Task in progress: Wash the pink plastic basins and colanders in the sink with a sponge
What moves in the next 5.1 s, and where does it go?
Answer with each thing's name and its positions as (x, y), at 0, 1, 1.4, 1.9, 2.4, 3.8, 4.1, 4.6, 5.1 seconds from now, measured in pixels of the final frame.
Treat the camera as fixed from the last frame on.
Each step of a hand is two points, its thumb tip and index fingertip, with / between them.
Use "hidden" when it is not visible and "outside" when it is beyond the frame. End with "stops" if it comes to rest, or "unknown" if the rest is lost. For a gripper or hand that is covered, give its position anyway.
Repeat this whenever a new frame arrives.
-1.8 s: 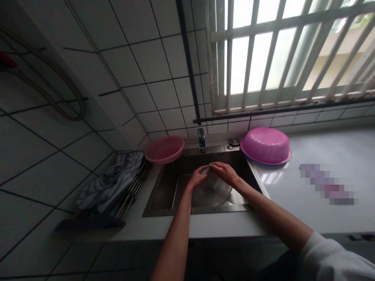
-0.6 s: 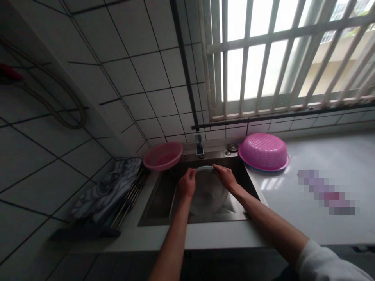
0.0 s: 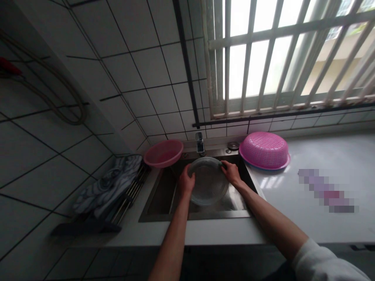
clear round plate: (208, 181) (209, 189) (209, 187) (208, 183) (210, 186) (207, 181) (210, 188) stops
left hand: (193, 173)/(191, 164) (205, 175)/(209, 172) (196, 170)/(197, 168) (193, 169)/(193, 167) (197, 169)/(197, 167) (190, 169)/(190, 167) (199, 171)/(200, 169) (200, 172)/(201, 165) (204, 174)/(207, 171)
right hand: (222, 167)/(220, 162) (211, 174)/(206, 171) (218, 167)/(216, 164) (220, 166)/(218, 162) (216, 166)/(214, 161) (221, 166)/(219, 160) (213, 170)/(207, 165) (219, 167)/(214, 163) (212, 174)/(206, 171)

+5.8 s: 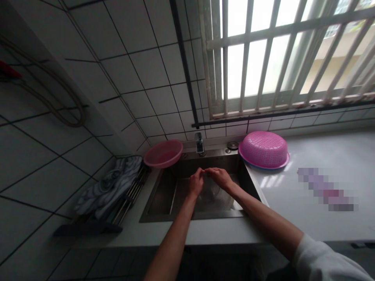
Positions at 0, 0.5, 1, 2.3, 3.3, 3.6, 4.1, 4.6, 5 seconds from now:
clear round plate: (210, 188) (210, 189) (210, 188) (209, 182) (210, 188) (210, 189) (210, 189) (210, 189) (210, 180)
left hand: (204, 174)/(207, 174) (205, 174)/(207, 174) (205, 173)/(207, 173) (191, 170)/(191, 169) (200, 172)/(201, 167) (206, 174)/(209, 171) (204, 174)/(207, 172) (203, 173)/(205, 172) (193, 170)/(193, 170)
right hand: (211, 174)/(205, 171) (211, 174)/(205, 172) (211, 174)/(205, 172) (220, 166)/(217, 160) (216, 170)/(211, 167) (210, 174)/(204, 172) (211, 173)/(206, 170) (212, 173)/(207, 169) (223, 165)/(221, 160)

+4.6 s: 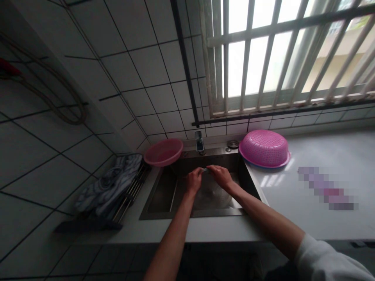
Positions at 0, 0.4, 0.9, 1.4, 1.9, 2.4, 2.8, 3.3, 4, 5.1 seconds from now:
clear round plate: (210, 187) (209, 179) (208, 180) (211, 187) (210, 187) (210, 187) (209, 184) (207, 177) (206, 185) (209, 181)
green dishcloth: hidden hidden hidden hidden hidden hidden hidden hidden (220, 168) (207, 168)
left hand: (203, 171)/(205, 170) (192, 168)/(193, 168) (193, 169)/(193, 168) (200, 170)/(201, 170) (201, 171)/(203, 171) (203, 173)/(205, 172) (197, 170)/(198, 168) (188, 167)/(186, 165) (200, 178)/(202, 177) (196, 165)/(200, 173)
right hand: (212, 171)/(207, 167) (223, 163)/(221, 159) (220, 165)/(218, 160) (213, 169)/(209, 164) (211, 171)/(205, 166) (211, 171)/(205, 168) (217, 167)/(214, 163) (222, 164)/(220, 159) (226, 156)/(223, 159) (208, 173)/(202, 167)

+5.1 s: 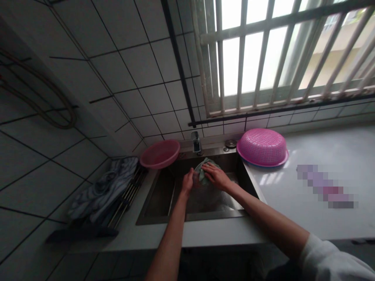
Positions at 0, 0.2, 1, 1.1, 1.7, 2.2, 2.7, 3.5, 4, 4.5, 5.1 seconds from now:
right hand: (206, 175)/(200, 169) (200, 185)/(193, 179) (201, 182)/(196, 173) (207, 171)/(204, 164) (205, 178)/(199, 172) (203, 179)/(197, 174) (202, 182)/(195, 178) (201, 182)/(195, 176) (205, 177)/(200, 171) (201, 185)/(195, 181) (201, 188)/(194, 182)

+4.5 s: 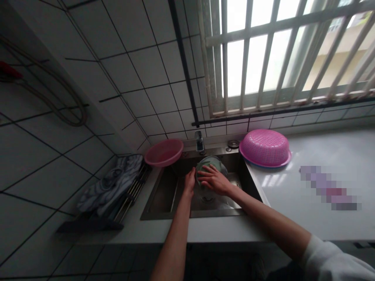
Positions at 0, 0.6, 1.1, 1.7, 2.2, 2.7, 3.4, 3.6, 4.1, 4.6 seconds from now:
right hand: (204, 182)/(198, 179) (204, 185)/(197, 180) (201, 185)/(195, 177) (202, 185)/(195, 178) (203, 183)/(196, 179) (203, 184)/(195, 179) (201, 191)/(193, 188) (212, 168)/(208, 162) (213, 167)/(210, 162) (215, 166)/(212, 161)

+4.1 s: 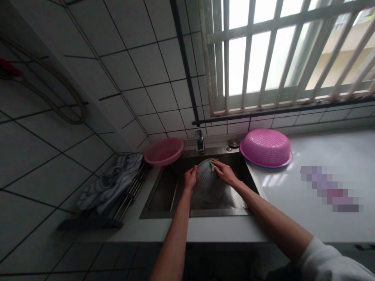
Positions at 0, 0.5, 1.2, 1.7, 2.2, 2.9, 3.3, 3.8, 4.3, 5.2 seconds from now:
green dishcloth: (213, 165) (214, 166) (205, 169) (208, 166) stops
right hand: (213, 167)/(209, 161) (215, 166)/(212, 161) (198, 190)/(192, 188) (202, 185)/(194, 183) (204, 183)/(197, 180) (207, 176)/(201, 171) (206, 181)/(200, 172) (210, 170)/(206, 163) (209, 172)/(205, 165) (203, 188)/(193, 183)

